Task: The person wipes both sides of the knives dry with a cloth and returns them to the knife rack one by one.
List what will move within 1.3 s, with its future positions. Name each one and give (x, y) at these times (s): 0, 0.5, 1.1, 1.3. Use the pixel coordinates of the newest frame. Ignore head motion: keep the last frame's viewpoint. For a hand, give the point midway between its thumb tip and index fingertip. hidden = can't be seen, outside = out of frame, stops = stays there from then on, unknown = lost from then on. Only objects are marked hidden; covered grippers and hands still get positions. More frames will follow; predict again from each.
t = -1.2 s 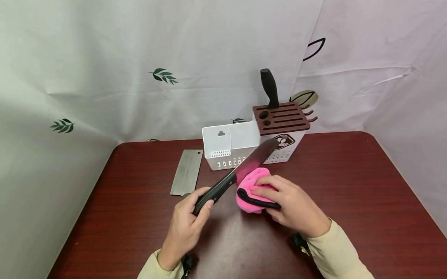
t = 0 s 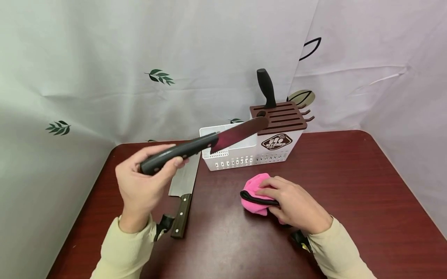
kitchen knife with riveted black handle: (219, 139) (238, 113) (258, 100) (263, 95)
left hand: (172, 154) (195, 110) (223, 89) (231, 78)

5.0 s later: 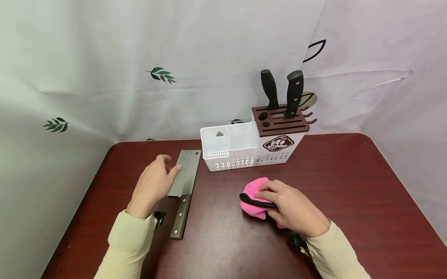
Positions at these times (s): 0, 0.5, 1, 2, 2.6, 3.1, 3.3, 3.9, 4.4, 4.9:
pink cloth with black trim: (258, 198) (258, 198) (258, 197) (260, 196) (262, 193) (264, 187) (266, 184) (265, 183) (257, 198) (249, 202)
steel cleaver with wooden handle: (184, 185) (184, 185) (183, 184) (183, 181) (172, 173) (176, 165) (186, 165) (223, 177) (240, 186) (250, 188)
left hand: (170, 162) (169, 197) (178, 215) (177, 215) (167, 208) (169, 209) (175, 213) (199, 224) (215, 232) (224, 233)
right hand: (260, 205) (260, 205) (260, 205) (262, 203) (264, 200) (265, 194) (266, 192) (266, 195) (258, 212) (249, 216)

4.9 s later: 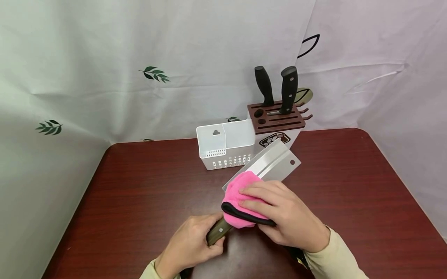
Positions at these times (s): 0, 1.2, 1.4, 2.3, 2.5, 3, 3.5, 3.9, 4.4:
pink cloth with black trim: (245, 200) (258, 182) (263, 179) (279, 169) (280, 169) (282, 170) (273, 177) (264, 185) (254, 193)
left hand: (222, 231) (225, 232) (225, 231) (223, 231) (221, 230) (216, 227) (214, 225) (215, 225) (218, 227)
right hand: (246, 214) (262, 185) (266, 180) (281, 169) (283, 168) (285, 172) (276, 181) (267, 192) (255, 202)

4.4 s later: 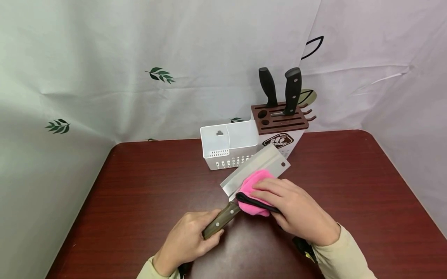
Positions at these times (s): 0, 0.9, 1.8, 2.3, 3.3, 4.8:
pink cloth with black trim: (257, 193) (248, 193) (264, 181) (276, 173) (285, 168) (270, 182)
steel cleaver with wooden handle: (243, 186) (248, 191) (251, 194) (251, 194) (247, 190) (243, 187)
right hand: (258, 202) (257, 202) (265, 181) (276, 172) (288, 170) (271, 190)

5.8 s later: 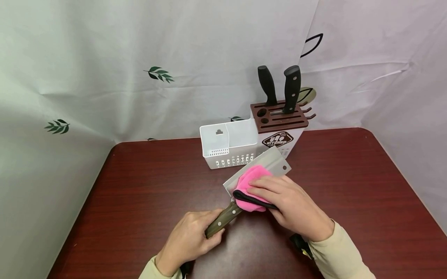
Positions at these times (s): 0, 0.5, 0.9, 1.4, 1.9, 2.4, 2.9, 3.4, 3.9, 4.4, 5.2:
pink cloth with black trim: (254, 188) (253, 186) (258, 181) (274, 168) (288, 162) (284, 163) (271, 172) (254, 187) (244, 192) (244, 191) (263, 171)
left hand: (221, 224) (218, 221) (217, 216) (216, 217) (217, 217) (218, 215) (215, 211) (213, 211) (212, 211) (213, 214) (214, 214)
right hand: (254, 198) (255, 195) (258, 191) (275, 180) (293, 173) (289, 177) (272, 187) (253, 203) (242, 208) (241, 201) (264, 181)

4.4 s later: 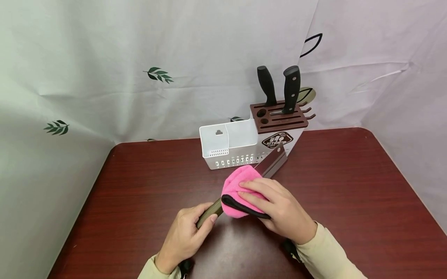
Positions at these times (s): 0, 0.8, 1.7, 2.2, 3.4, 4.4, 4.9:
pink cloth with black trim: (244, 191) (263, 171) (285, 159) (287, 162) (263, 182) (250, 191) (254, 184)
right hand: (241, 202) (264, 181) (284, 161) (286, 163) (262, 191) (250, 204) (253, 195)

